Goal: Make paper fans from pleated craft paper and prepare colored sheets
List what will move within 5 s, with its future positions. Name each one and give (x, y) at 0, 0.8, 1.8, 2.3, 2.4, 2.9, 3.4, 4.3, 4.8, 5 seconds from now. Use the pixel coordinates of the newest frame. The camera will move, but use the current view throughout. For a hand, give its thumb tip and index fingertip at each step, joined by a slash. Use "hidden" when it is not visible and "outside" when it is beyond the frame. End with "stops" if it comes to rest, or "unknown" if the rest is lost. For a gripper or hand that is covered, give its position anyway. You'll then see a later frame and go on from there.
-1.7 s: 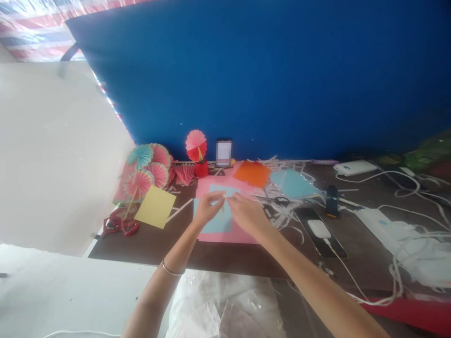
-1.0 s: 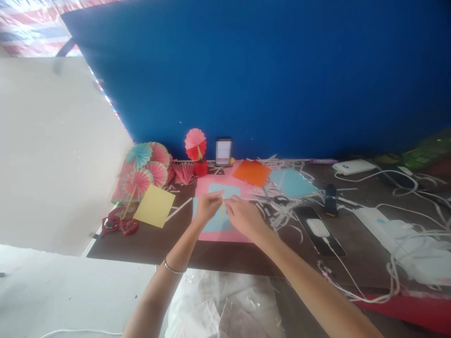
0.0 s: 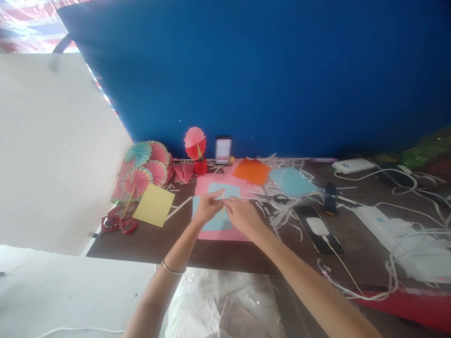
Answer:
folded yellow pleated paper strip: (225, 210) (225, 214) (224, 198) (232, 211) (228, 211) (232, 213) (230, 212) (212, 203) (207, 200) (205, 196)
roll of double-sided tape: hidden hidden (231, 211) (225, 217) (224, 218) (226, 220) (227, 222) (228, 226) stops
left hand: (225, 204)/(225, 190) (226, 204)/(224, 190) (217, 194)/(217, 186) (222, 199)/(225, 198) (224, 202)/(226, 200) (229, 203)/(230, 203) (229, 208)/(229, 205) (222, 202)/(222, 204) (217, 197)/(216, 196) (215, 196)/(215, 198)

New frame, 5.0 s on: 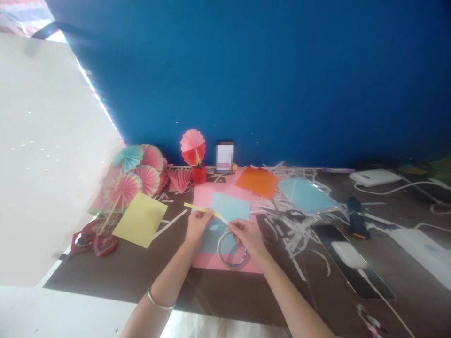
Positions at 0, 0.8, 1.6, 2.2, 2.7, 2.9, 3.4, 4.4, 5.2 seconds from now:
folded yellow pleated paper strip: (202, 209) (197, 208) (196, 206) (197, 202) (206, 208) (208, 212) (211, 215) (218, 210) (221, 214)
roll of double-sided tape: (232, 249) (232, 250) (232, 252) (231, 247) (234, 234) (236, 232) (235, 227) (236, 221) (238, 219)
left hand: (213, 209)/(214, 211) (208, 206)/(207, 208) (205, 205)/(204, 207) (206, 204)/(206, 201) (208, 205)/(208, 200) (207, 205)/(211, 205) (210, 206)/(209, 205) (216, 210)/(219, 203) (219, 216)/(224, 209)
right hand: (228, 223)/(228, 229) (228, 224)/(228, 231) (227, 225)/(228, 232) (232, 223)/(231, 223) (244, 220)/(240, 217) (248, 216)/(241, 217) (237, 213)/(239, 216) (225, 217)/(228, 222) (226, 214)/(235, 222)

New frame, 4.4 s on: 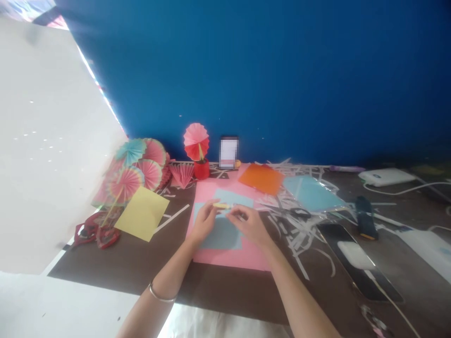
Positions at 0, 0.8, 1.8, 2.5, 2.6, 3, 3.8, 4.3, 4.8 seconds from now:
left hand: (219, 205)/(222, 199) (223, 212)/(227, 206) (222, 211)/(228, 207) (220, 208)/(226, 205) (219, 207)/(226, 205) (223, 209)/(227, 205) (207, 200)/(212, 200) (206, 199)/(211, 200) (221, 209)/(225, 202)
right hand: (228, 213)/(231, 218) (230, 210)/(239, 218) (229, 211)/(236, 218) (230, 210)/(231, 213) (231, 209)/(232, 212) (229, 210)/(229, 209) (232, 215)/(223, 210) stops

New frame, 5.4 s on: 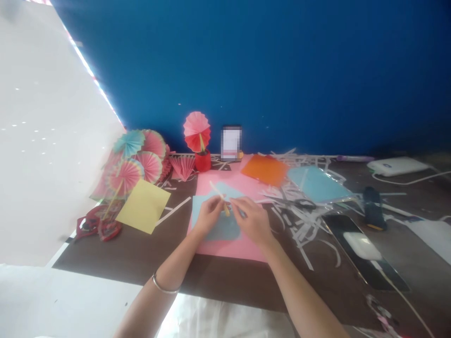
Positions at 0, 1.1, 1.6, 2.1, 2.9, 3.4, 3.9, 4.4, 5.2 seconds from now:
folded yellow pleated paper strip: (225, 207) (222, 205) hidden hidden hidden hidden (221, 218) (220, 216) (221, 208)
left hand: (225, 200)/(229, 200) (223, 201)/(226, 208) (223, 211)/(232, 213) (223, 213)/(232, 217) (224, 214)/(235, 210) (229, 206)/(227, 214) (225, 205)/(224, 205) (223, 204)/(225, 201) (219, 200)/(218, 193)
right hand: (235, 205)/(229, 201) (237, 203)/(231, 201) (243, 199)/(238, 195) (247, 198)/(241, 194) (251, 196)/(245, 193) (242, 201)/(237, 197) (244, 200)/(238, 196) (242, 201)/(236, 198) (236, 207)/(228, 203)

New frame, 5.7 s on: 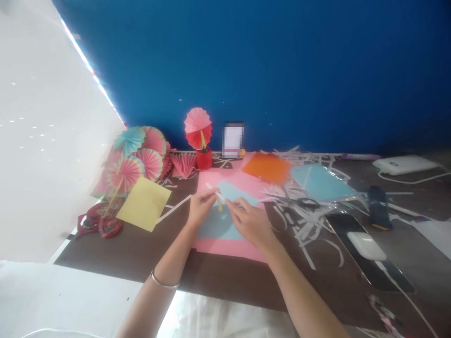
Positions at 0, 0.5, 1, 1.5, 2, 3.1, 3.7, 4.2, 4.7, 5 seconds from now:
folded yellow pleated paper strip: (220, 204) (221, 201) (221, 198) (220, 197) (220, 196) (217, 191) (211, 189) (209, 188) stops
left hand: (217, 196)/(219, 190) (216, 193)/(217, 189) (215, 192)/(217, 188) (216, 193)/(217, 189) (215, 192)/(216, 190) (221, 194)/(216, 182) (216, 190)/(206, 177) (217, 191)/(200, 176) (214, 188)/(198, 173) (212, 188)/(197, 174)

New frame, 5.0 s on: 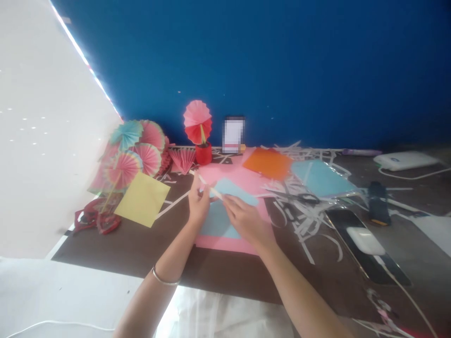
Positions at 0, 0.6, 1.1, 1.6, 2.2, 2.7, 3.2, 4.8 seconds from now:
folded yellow pleated paper strip: (207, 185) (211, 188) (216, 192) (215, 193) (214, 187) (208, 201) (207, 204) hidden
left hand: (212, 183)/(196, 169) (217, 187)/(205, 167) (221, 190)/(200, 168) (219, 189)/(193, 168) (219, 196)/(218, 182) (232, 202)/(234, 206) (233, 209)/(236, 212) (217, 185)/(220, 194)
right hand: (229, 207)/(220, 196) (236, 198)/(232, 196) (230, 203)/(230, 202) (232, 204)/(231, 205) (237, 200)/(236, 205) (240, 205)/(237, 206) (241, 208)/(237, 213) (261, 183)/(259, 195)

